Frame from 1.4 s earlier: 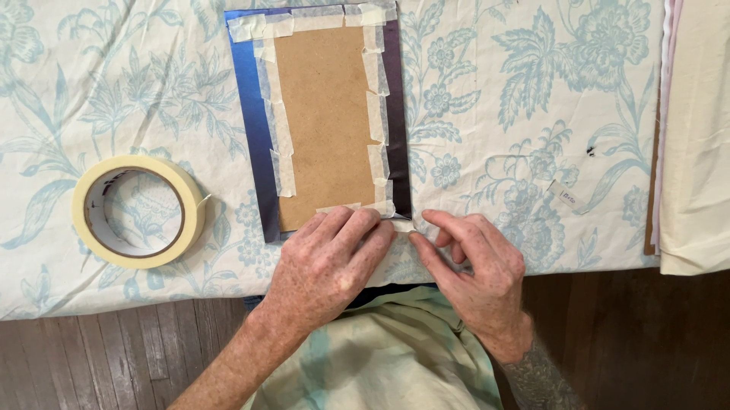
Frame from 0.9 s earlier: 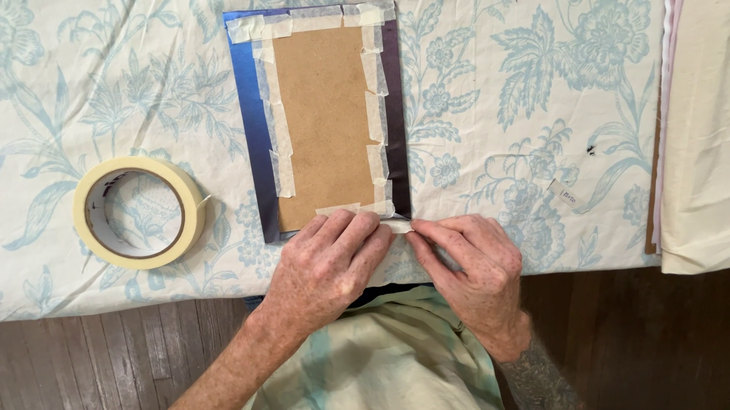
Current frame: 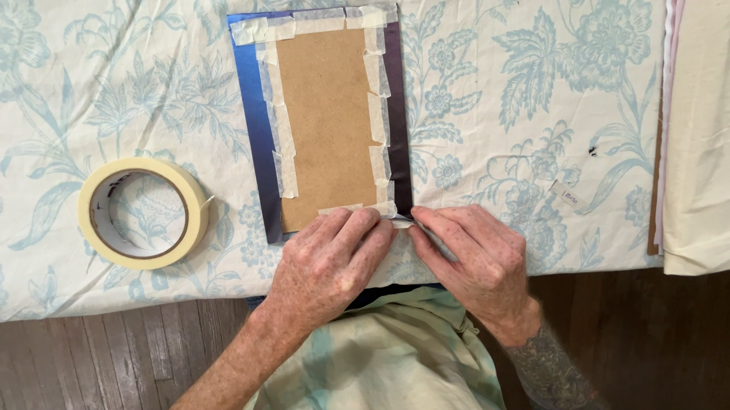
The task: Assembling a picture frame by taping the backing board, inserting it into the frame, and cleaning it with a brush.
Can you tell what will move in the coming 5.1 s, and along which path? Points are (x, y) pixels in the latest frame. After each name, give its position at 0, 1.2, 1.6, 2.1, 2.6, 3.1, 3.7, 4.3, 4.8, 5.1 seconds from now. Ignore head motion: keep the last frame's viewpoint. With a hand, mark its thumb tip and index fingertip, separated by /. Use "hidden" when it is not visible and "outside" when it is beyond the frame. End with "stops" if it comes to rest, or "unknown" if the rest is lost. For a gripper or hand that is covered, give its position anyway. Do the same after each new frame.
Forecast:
left hand: (373, 227)/(384, 226) (390, 203)/(383, 203) (380, 210)/(387, 200) (392, 201)/(382, 208) (394, 212)/(382, 211) (355, 224)/(369, 225) (364, 215)/(372, 220) (361, 226)/(376, 215) (379, 222)/(383, 220) (394, 231)/(390, 226)
right hand: (413, 219)/(415, 209) (403, 208)/(409, 197) (421, 210)/(411, 195) (410, 210)/(408, 195) (406, 225)/(405, 202) (403, 216)/(408, 214) (407, 213)/(412, 215) stops

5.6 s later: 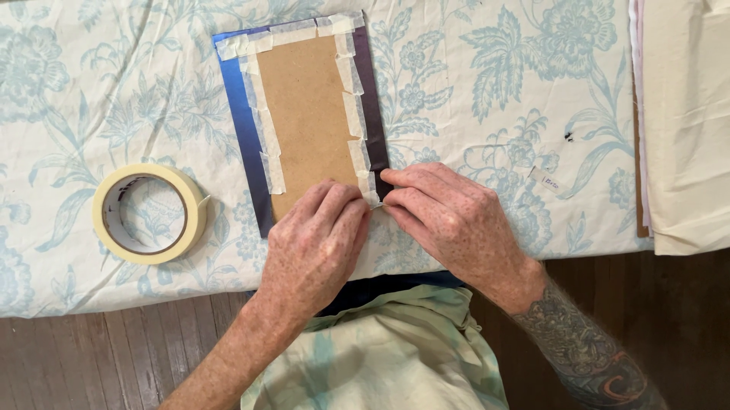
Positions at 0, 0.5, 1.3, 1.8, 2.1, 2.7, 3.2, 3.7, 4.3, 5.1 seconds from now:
left hand: (363, 204)/(360, 207) (346, 213)/(358, 204) (372, 195)/(364, 202) (368, 196)/(359, 201) (366, 191)/(358, 198) (355, 197)/(354, 194) (365, 203)/(363, 184) (370, 192)/(368, 172) (366, 194)/(351, 190) (380, 227)/(376, 190)
right hand: (386, 199)/(391, 201) (386, 199)/(391, 202) (384, 203)/(387, 196) (384, 196)/(389, 196) (383, 197)/(385, 194) (386, 200)/(387, 196) (389, 198)/(380, 191) (380, 195)/(381, 196) (383, 191)/(388, 186) (408, 204)/(391, 189)

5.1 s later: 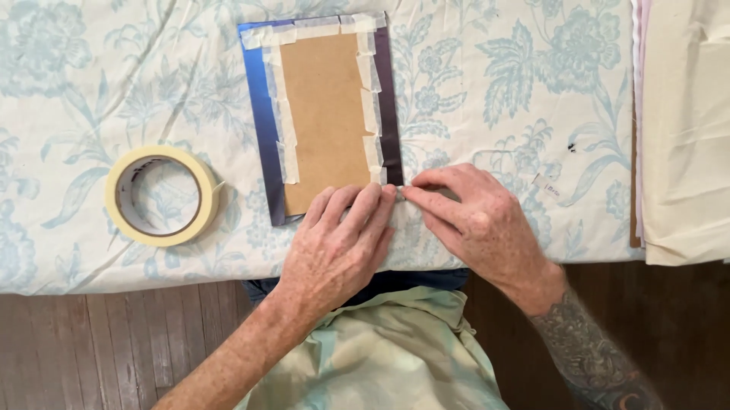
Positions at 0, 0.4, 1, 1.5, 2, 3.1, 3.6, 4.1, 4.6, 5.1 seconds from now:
roll of masking tape: (162, 195) (162, 195) (162, 195) (162, 195) (162, 195) (162, 195) (161, 198) (156, 203) (147, 207) (144, 216)
strip of masking tape: (398, 192) (393, 193) (391, 192) (391, 191) (392, 193) (372, 194) stops
left hand: (391, 222)/(390, 185) (389, 236)/(386, 208) (363, 203)/(372, 190) (359, 203)/(372, 184) (383, 227)/(382, 189) (253, 250)/(234, 221) (189, 234)/(169, 201) (194, 240)/(189, 194) (198, 198)/(204, 195) (197, 204)/(197, 210)
right hand: (420, 201)/(405, 185) (420, 210)/(402, 190) (387, 216)/(391, 205) (378, 219)/(381, 206) (407, 199)/(398, 187) (414, 206)/(406, 182) (235, 217)/(197, 180) (214, 193)/(191, 179) (229, 201)/(207, 154) (207, 211)/(197, 197)

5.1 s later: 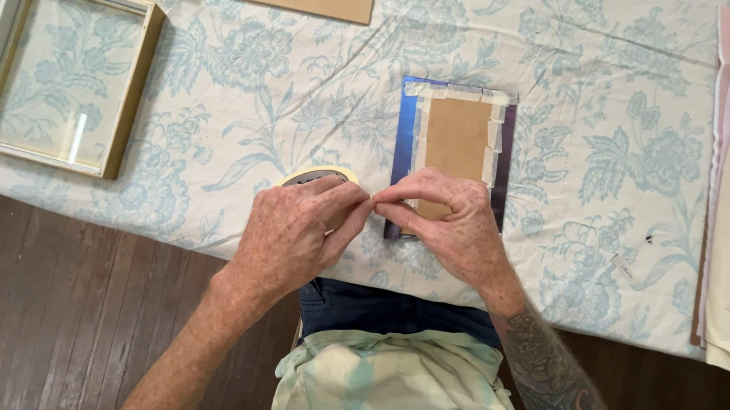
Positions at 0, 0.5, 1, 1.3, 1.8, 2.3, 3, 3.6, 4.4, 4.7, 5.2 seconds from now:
roll of masking tape: (317, 202) (299, 172) stops
strip of masking tape: (373, 203) (467, 246) (431, 261) (432, 255) (433, 248) (416, 249) (418, 241) (411, 248) hidden hidden hidden
left hand: (371, 203)/(361, 208) (354, 187)/(354, 165) (396, 248)/(393, 233) (397, 239)/(391, 236) (384, 232)/(395, 225) (415, 257)/(403, 240) (403, 238)/(406, 239) (390, 232)/(385, 234) (389, 225)/(383, 236) (387, 228)/(383, 233) (390, 222)/(381, 236)
right hand: (375, 210)/(375, 197) (464, 256)/(488, 214) (434, 269)/(434, 261) (433, 256)/(440, 249) (436, 249)/(440, 260) (429, 255)/(434, 263) (429, 243)/(441, 250) (433, 257)/(428, 258) (407, 232)/(413, 227) (406, 225)/(414, 229) (403, 233)/(411, 225)

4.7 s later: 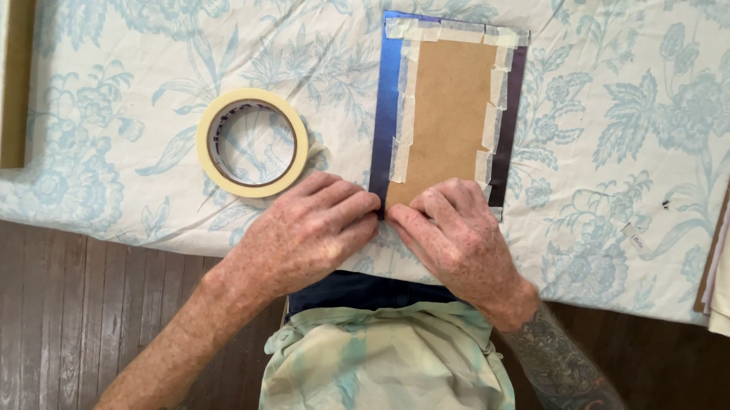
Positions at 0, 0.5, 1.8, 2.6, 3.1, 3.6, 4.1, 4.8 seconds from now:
strip of masking tape: hidden hidden hidden hidden hidden hidden (444, 244) (410, 242)
left hand: (370, 214)/(365, 219) (372, 209)/(363, 224) (387, 210)/(377, 213) (387, 217)/(372, 214) (380, 214)/(373, 209) (375, 213)/(373, 213) (384, 209)/(371, 215) (381, 207)/(368, 217)
right hand: (392, 207)/(402, 212) (389, 217)/(399, 208) (391, 210)/(400, 212) (391, 205)/(396, 210) (388, 215)/(395, 216) (390, 215)/(401, 215) (392, 263)/(411, 215) (411, 245)/(431, 236)

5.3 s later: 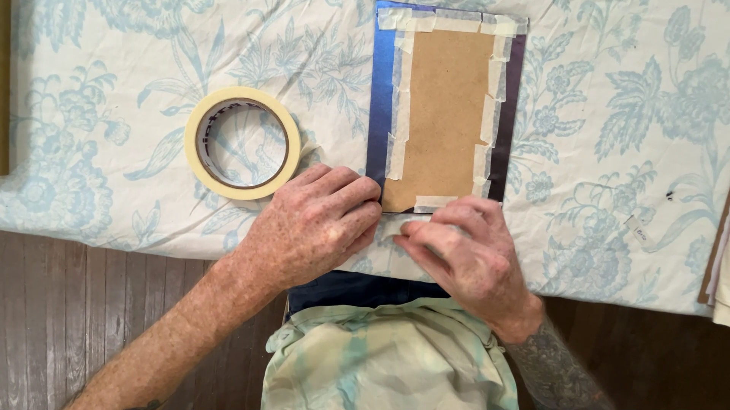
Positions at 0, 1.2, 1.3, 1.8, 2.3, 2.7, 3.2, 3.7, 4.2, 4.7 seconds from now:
strip of masking tape: (397, 233) (394, 220) (395, 219) (394, 220) (392, 221) (390, 216) (396, 213) (403, 210) stops
left hand: (380, 207)/(361, 217) (380, 206)/(365, 215) (380, 207)/(365, 214) (380, 206)/(363, 215) (381, 206)/(365, 215) (380, 204)/(364, 216) (383, 206)/(366, 214) (388, 199)/(373, 207) (380, 199)/(390, 194) (395, 206)/(379, 208)
right hand: (397, 240)/(410, 229) (408, 231)/(399, 222) (407, 230)/(398, 224) (409, 229)/(399, 223) (401, 223)/(399, 220) (405, 214)/(407, 212) (401, 207)/(408, 193) (413, 206)/(413, 197) (416, 208)/(407, 190) (413, 212)/(412, 201)

